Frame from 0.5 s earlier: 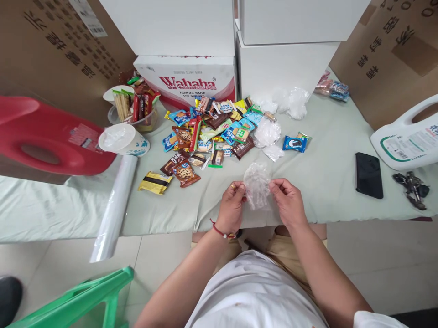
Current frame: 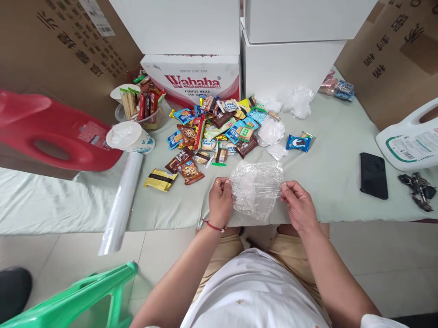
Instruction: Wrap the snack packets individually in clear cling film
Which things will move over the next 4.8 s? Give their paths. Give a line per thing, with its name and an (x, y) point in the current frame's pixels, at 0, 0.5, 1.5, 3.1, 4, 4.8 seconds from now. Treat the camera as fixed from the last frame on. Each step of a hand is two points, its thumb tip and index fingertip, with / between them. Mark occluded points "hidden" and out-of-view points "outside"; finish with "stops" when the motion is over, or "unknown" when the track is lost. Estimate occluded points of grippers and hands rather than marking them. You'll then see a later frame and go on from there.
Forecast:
clear cling film sheet: (256, 189) (271, 196) (258, 194) (254, 206) (254, 206) (253, 196)
left hand: (231, 179)/(230, 185) (249, 185)/(256, 197) (267, 223)/(269, 216) (210, 174)/(207, 182) (231, 221)/(226, 189) (230, 194)/(234, 178)
right hand: (282, 186)/(282, 190) (281, 180)/(282, 186) (298, 185)/(297, 190) (288, 175)/(291, 181) (263, 182)/(260, 169) (250, 146)/(250, 136)

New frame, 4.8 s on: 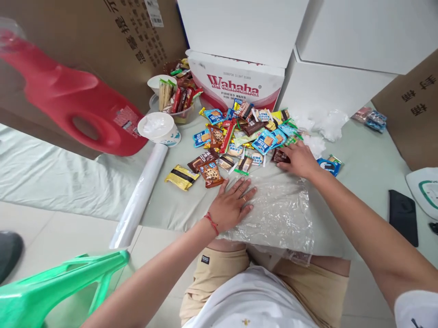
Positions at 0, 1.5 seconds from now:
dark brown snack packet: (281, 158) (271, 214)
left hand: (251, 206)/(257, 190) (242, 192)/(249, 180)
right hand: (276, 160)/(278, 149) (273, 198)/(272, 179)

